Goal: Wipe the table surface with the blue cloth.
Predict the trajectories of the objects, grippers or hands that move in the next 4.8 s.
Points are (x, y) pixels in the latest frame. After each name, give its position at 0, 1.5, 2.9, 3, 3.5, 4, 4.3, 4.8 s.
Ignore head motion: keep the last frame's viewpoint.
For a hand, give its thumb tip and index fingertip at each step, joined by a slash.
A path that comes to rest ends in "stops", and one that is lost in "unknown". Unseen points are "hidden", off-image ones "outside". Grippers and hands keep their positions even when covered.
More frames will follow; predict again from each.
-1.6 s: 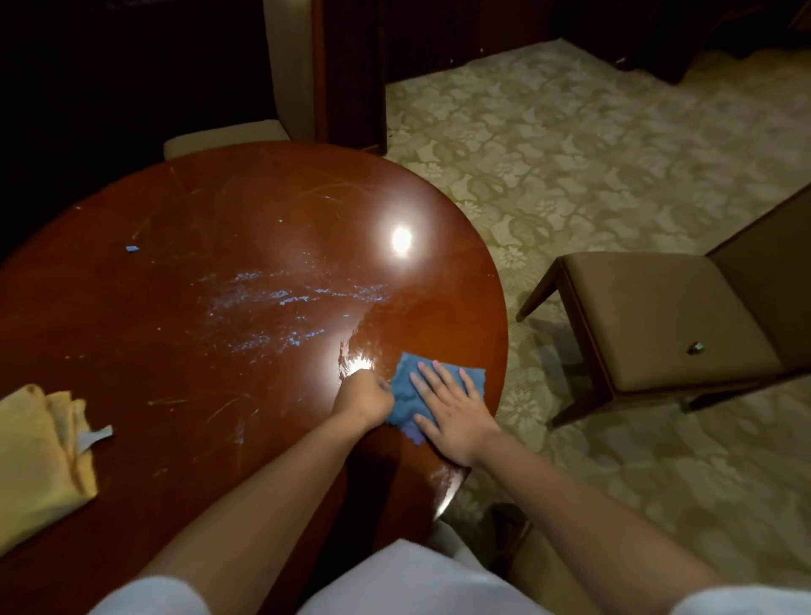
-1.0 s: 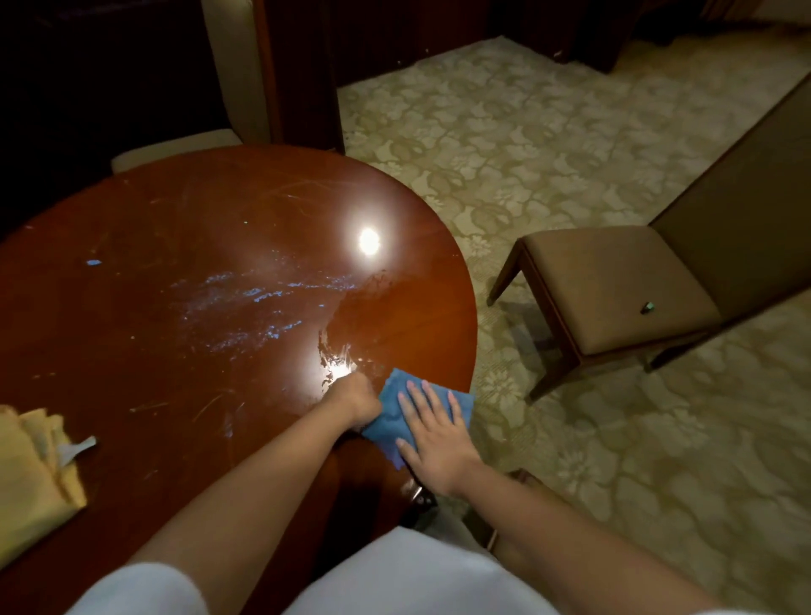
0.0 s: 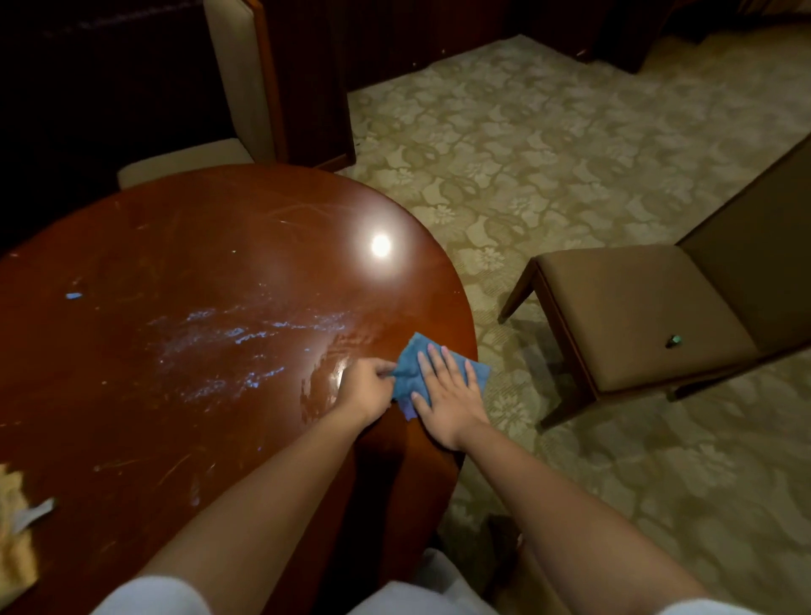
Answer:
blue cloth: (435, 374) (387, 311) (334, 323) (337, 340) (337, 309) (371, 370) (357, 350) (353, 433)
left hand: (387, 380)/(393, 367) (348, 323)/(349, 313) (290, 341)/(296, 329) (290, 351)/(294, 342) (298, 332)/(298, 323) (316, 371)/(331, 360) (303, 364)/(312, 354) (292, 433)/(308, 429)
right hand: (414, 388)/(424, 348) (368, 326)/(368, 296) (312, 340)/(315, 309) (313, 362)/(317, 336) (324, 322)/(314, 293) (342, 397)/(357, 367) (338, 362)/(339, 328) (325, 476)/(336, 437)

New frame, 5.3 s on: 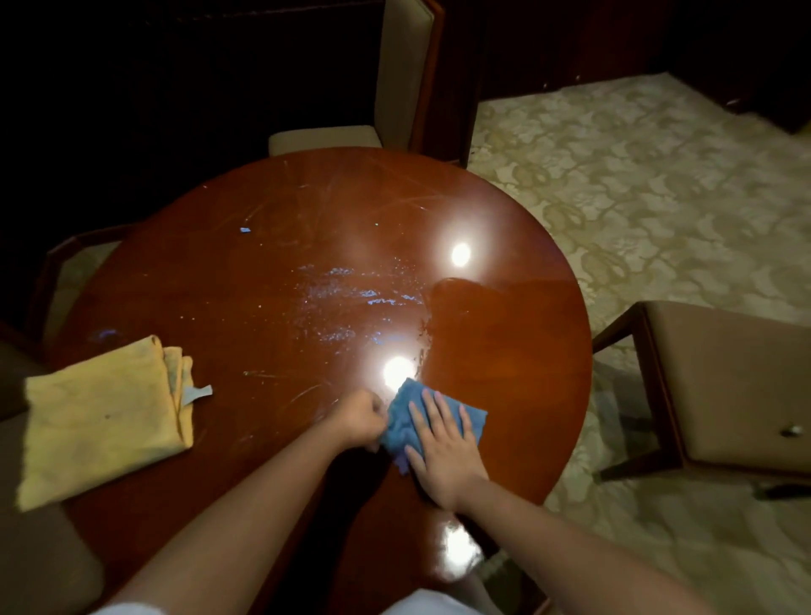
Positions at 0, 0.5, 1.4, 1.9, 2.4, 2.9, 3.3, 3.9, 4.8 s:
blue cloth: (430, 424) (383, 448) (295, 450) (264, 410) (247, 416) (235, 437) (227, 495) (221, 513) (377, 454)
left hand: (375, 427)/(385, 429) (328, 471)/(332, 468) (249, 488)/(248, 484) (215, 441)/(220, 444) (200, 435)/(203, 445) (177, 451)/(181, 459) (171, 546)/(165, 548) (166, 540)/(155, 545) (326, 473)/(331, 476)
right hand: (407, 452)/(415, 419) (361, 467)/(374, 433) (267, 480)/(273, 424) (240, 437)/(241, 389) (228, 447)/(229, 395) (213, 469)/(211, 418) (207, 527)/(197, 475) (193, 558)/(198, 487) (364, 476)/(356, 427)

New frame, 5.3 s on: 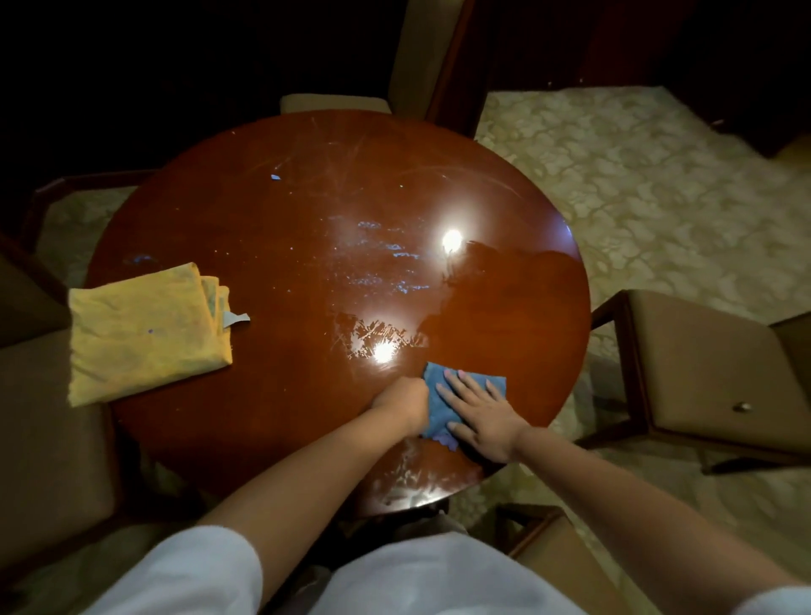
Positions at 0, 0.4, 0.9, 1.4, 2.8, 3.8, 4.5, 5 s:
blue cloth: (460, 403) (364, 446) (368, 434) (492, 374) (475, 385) (393, 347) (360, 330) (374, 337)
right hand: (441, 422)/(443, 375) (341, 476)/(341, 417) (361, 456)/(342, 415) (494, 381)/(471, 358) (454, 405)/(454, 360) (384, 368)/(371, 329) (344, 350)/(335, 314) (350, 351)/(351, 312)

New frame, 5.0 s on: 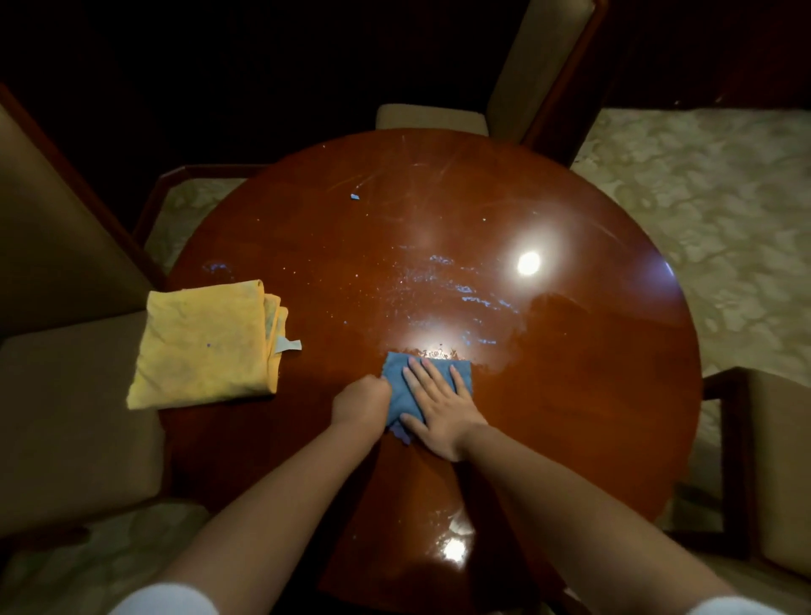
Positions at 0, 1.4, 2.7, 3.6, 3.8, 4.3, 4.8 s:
blue cloth: (424, 393) (481, 414) (585, 433) (660, 339) (664, 307) (644, 272) (640, 346)
left hand: (381, 382)/(378, 379) (442, 416)/(439, 411) (548, 430)/(542, 416) (620, 332)/(611, 330) (631, 304)/(619, 307) (621, 274)/(609, 276) (599, 343)/(593, 346)
right hand: (396, 409)/(405, 361) (458, 420)/(467, 394) (566, 450)/(569, 394) (658, 350)/(637, 313) (669, 314)/(638, 284) (639, 280)/(619, 253) (640, 356)/(613, 317)

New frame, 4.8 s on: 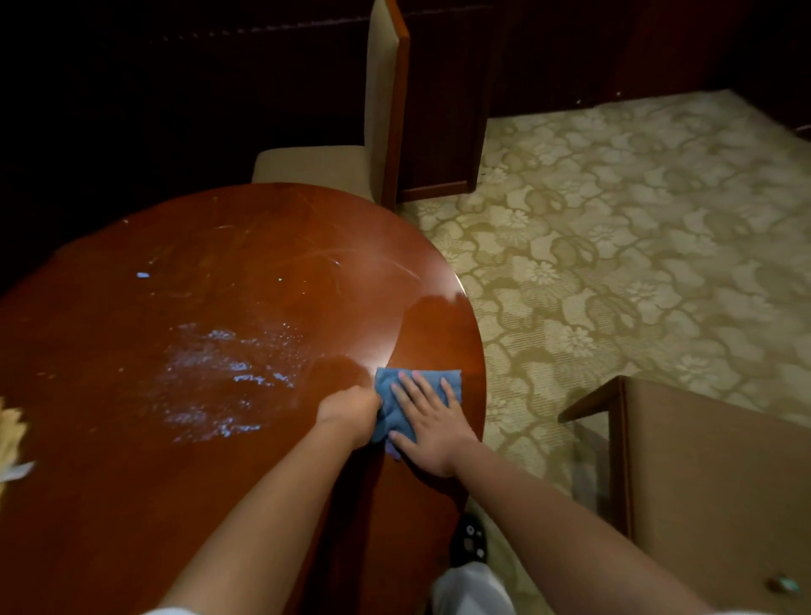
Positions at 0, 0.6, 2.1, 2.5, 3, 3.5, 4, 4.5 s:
blue cloth: (414, 407) (392, 388) (435, 418) (434, 438) (437, 343) (433, 305) (460, 389) (446, 459)
left hand: (368, 412)/(374, 412) (354, 390)/(356, 389) (390, 421)/(394, 414) (396, 443)/(392, 436) (402, 348)/(401, 350) (402, 308)/(400, 311) (418, 386)/(421, 378) (397, 455)/(407, 435)
right hand: (391, 429)/(393, 376) (365, 408)/(370, 360) (408, 442)/(416, 386) (401, 468)/(414, 427) (417, 358)/(413, 320) (415, 320)/(413, 286) (435, 410)/(441, 360) (410, 486)/(431, 423)

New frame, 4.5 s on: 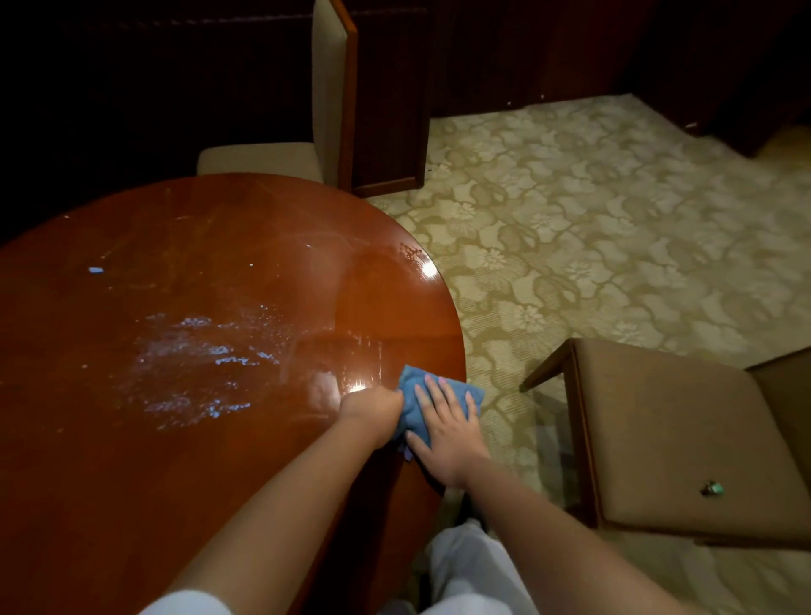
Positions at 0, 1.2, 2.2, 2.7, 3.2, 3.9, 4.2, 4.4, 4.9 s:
blue cloth: (436, 408) (395, 359) (400, 257) (363, 224) (324, 204) (339, 213) (380, 239) (387, 245) (357, 227)
left hand: (391, 410)/(397, 394) (352, 372)/(356, 354) (380, 271)/(372, 274) (355, 241)/(344, 243) (317, 222)/(311, 227) (330, 234)/(321, 239) (373, 268)/(365, 272) (382, 275)/(373, 279) (339, 247)/(335, 255)
right hand: (408, 433)/(418, 380) (378, 379)/(369, 339) (399, 264)/(371, 251) (364, 231)/(337, 226) (329, 208)/(298, 210) (344, 222)/(314, 219) (394, 244)/(351, 246) (402, 252)/(360, 252) (368, 232)/(330, 233)

